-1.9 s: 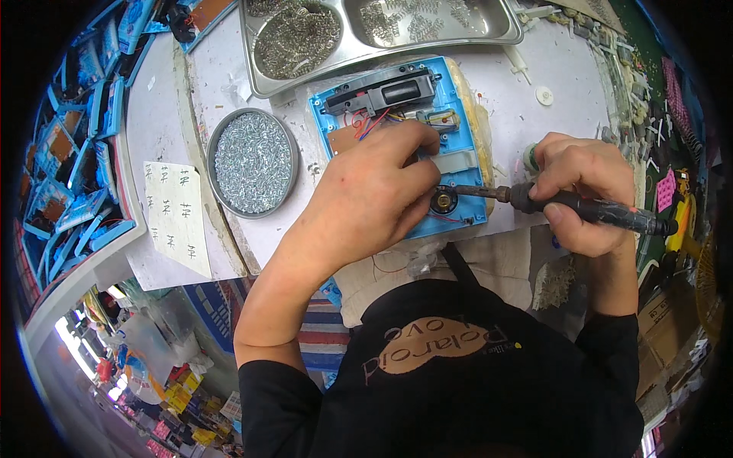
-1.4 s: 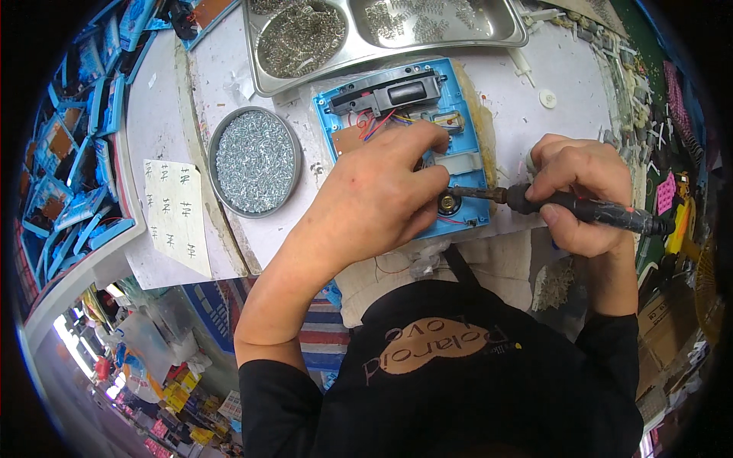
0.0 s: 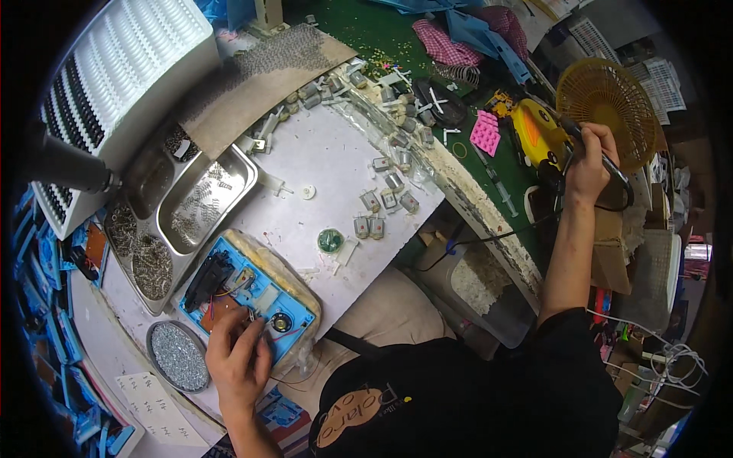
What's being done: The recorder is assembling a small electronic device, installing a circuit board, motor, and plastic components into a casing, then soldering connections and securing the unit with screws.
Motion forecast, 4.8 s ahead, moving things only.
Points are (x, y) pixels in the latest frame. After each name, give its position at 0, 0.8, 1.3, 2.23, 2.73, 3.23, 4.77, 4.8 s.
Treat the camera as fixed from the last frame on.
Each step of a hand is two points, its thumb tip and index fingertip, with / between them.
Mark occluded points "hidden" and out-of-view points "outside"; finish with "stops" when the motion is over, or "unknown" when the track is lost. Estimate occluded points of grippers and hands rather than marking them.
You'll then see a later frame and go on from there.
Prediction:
left hand: (258, 339)/(258, 321) (270, 337)/(259, 319) (261, 310)/(243, 291) (247, 299)/(230, 292) (236, 280)/(211, 277) (200, 273)/(182, 254) (250, 343)/(209, 330) (250, 341)/(209, 328)
right hand: (584, 127)/(580, 126) (282, 261)/(279, 257) (254, 273)/(265, 259) outside outside unknown

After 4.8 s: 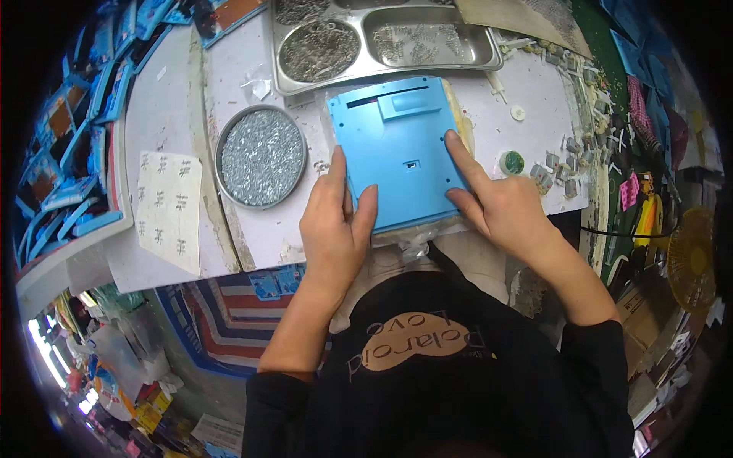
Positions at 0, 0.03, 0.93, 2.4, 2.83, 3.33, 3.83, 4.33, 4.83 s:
pinch of small screws: hidden hidden hidden (403, 210) (401, 208) (340, 118) (339, 132) (419, 184) hidden
left hand: (372, 192)/(338, 148) (371, 190)/(339, 147) (256, 162)/(250, 173) (387, 206)/(401, 207) (387, 206)/(402, 208) (337, 129)/(333, 123) (333, 145)/(333, 138) (410, 191)/(417, 192) (388, 183)/(372, 208)
right hand: (454, 197)/(452, 135) (453, 197)/(452, 135) (282, 136)/(284, 130) (405, 223)/(411, 203) (399, 229)/(406, 208) (468, 89)/(468, 84) (435, 76)/(437, 70) (436, 184)/(422, 163) (462, 140)/(464, 133)

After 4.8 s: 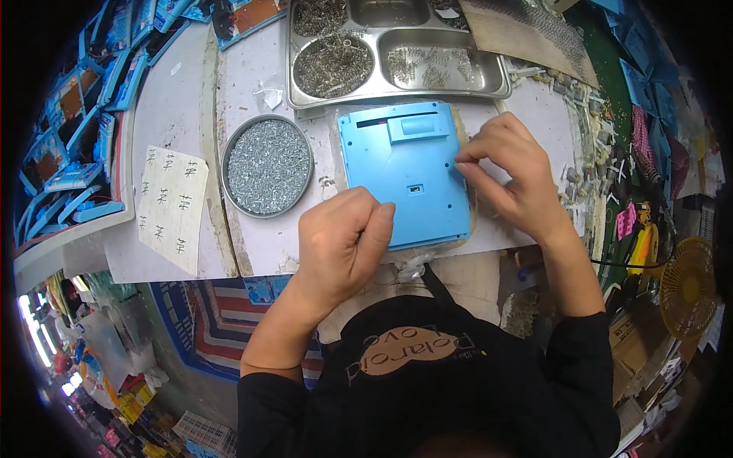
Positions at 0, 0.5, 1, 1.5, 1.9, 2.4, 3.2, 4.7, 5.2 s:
gray electric screwdriver: hidden hidden hidden hidden (560, 91) (558, 249) (606, 273) (603, 82) (565, 41)
left hand: (391, 207)/(374, 229) (436, 211)/(440, 200) (435, 220)/(446, 200) (264, 171)/(259, 169) (362, 213)/(361, 207) (401, 232)/(397, 221) (282, 151)/(274, 156) (414, 226)/(409, 218) (412, 221)/(409, 211)
right hand: (465, 168)/(468, 162) (476, 174)/(467, 156) (506, 164)/(503, 143) outside (562, 64)/outside (527, 323)/(492, 201) (561, 287)/(556, 227) (485, 88)/(498, 85) (491, 62)/(462, 18)

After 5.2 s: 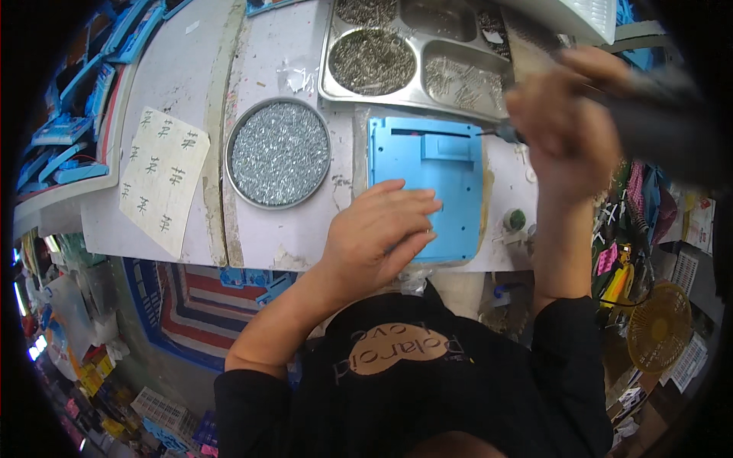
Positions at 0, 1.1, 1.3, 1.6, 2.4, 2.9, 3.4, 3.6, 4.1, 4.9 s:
gray electric screwdriver: (630, 126) (549, 72) (519, 54) (510, 51) (509, 85) (514, 289) (520, 237) (500, 247) (508, 385) (472, 364)
left hand: (427, 237)/(429, 228) (403, 230)/(389, 238) (415, 228)/(401, 233) (415, 227)/(400, 234) (414, 226)/(407, 227) (386, 217)/(385, 207) (295, 164)/(288, 159) (285, 153)/(275, 157) (389, 263)/(383, 257) (389, 283)/(410, 229)
right hand: (574, 128)/(560, 75) (470, 73)/(434, 21) (424, 66)/(402, 32) (414, 69)/(399, 41) (366, 112)/(387, 92) (445, 303)/(433, 185) (357, 250)/(383, 212) (344, 244)/(368, 219) (467, 414)/(461, 325) (354, 319)/(373, 303)

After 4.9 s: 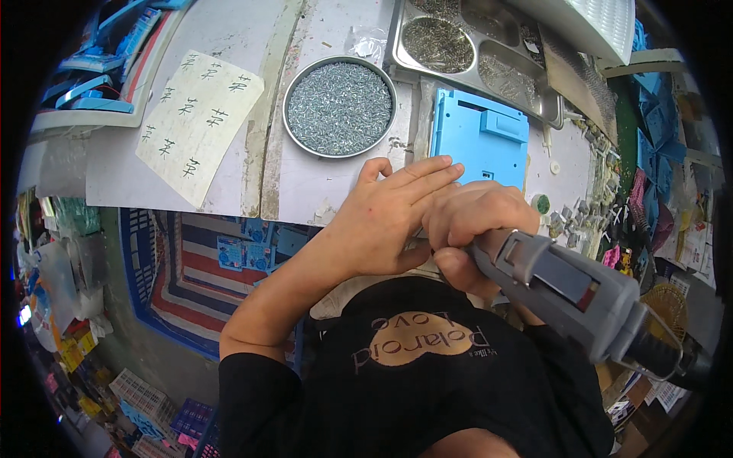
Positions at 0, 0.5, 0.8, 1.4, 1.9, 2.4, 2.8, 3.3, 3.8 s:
blue plastic back cover: (479, 155) (479, 155) (479, 155) (479, 155) (479, 155) (479, 155) (470, 162) (237, 274) hidden
gray electric screwdriver: (550, 286) (647, 223) (630, 242) (648, 195) (623, 167) (642, 235) (645, 228) (638, 144) (645, 144)
left hand: (435, 245)/(461, 191) (485, 195)/(507, 169) (479, 197)/(499, 170) (480, 197)/(502, 168) (482, 195)/(503, 169) (483, 178)/(497, 149) (485, 136)/(490, 104) (232, 287)/(231, 285) (142, 116)/(146, 115)
right hand: (432, 253)/(456, 234) (621, 200)/(621, 165) (590, 224)/(592, 191) (610, 168)/(606, 148) (584, 139)/(586, 122) (609, 213)/(604, 183) (605, 208)/(608, 181) (632, 136)/(632, 106) (630, 128)/(633, 99)

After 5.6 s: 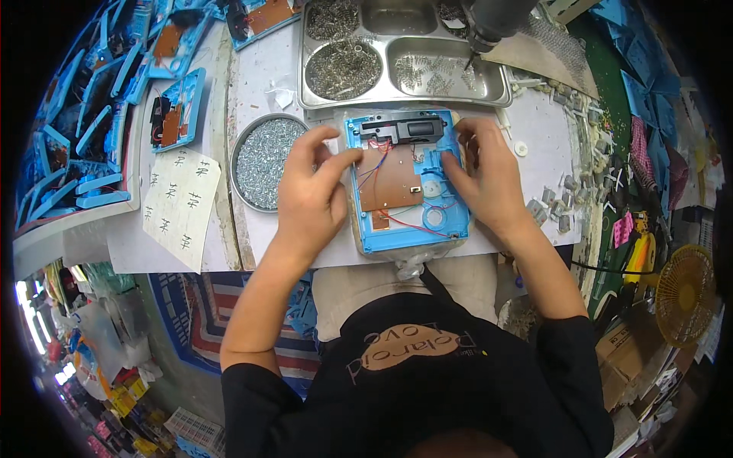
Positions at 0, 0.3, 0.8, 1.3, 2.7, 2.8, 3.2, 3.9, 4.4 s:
left hand: (336, 180)/(355, 154) (419, 231)/(441, 202) (383, 255)/(386, 248) (372, 290)/(370, 277) (370, 260)/(371, 246) (371, 259)/(372, 244) (366, 257)/(368, 243) (355, 262)/(361, 244) (434, 91)/(437, 82)
right hand: (452, 156)/(459, 128) (468, 194)/(480, 154) (424, 257)/(418, 219) (388, 259)/(384, 238) (457, 207)/(453, 193) (450, 221)/(446, 207) (441, 230)/(439, 216) (555, 149)/(557, 140) (524, 123)/(527, 111)

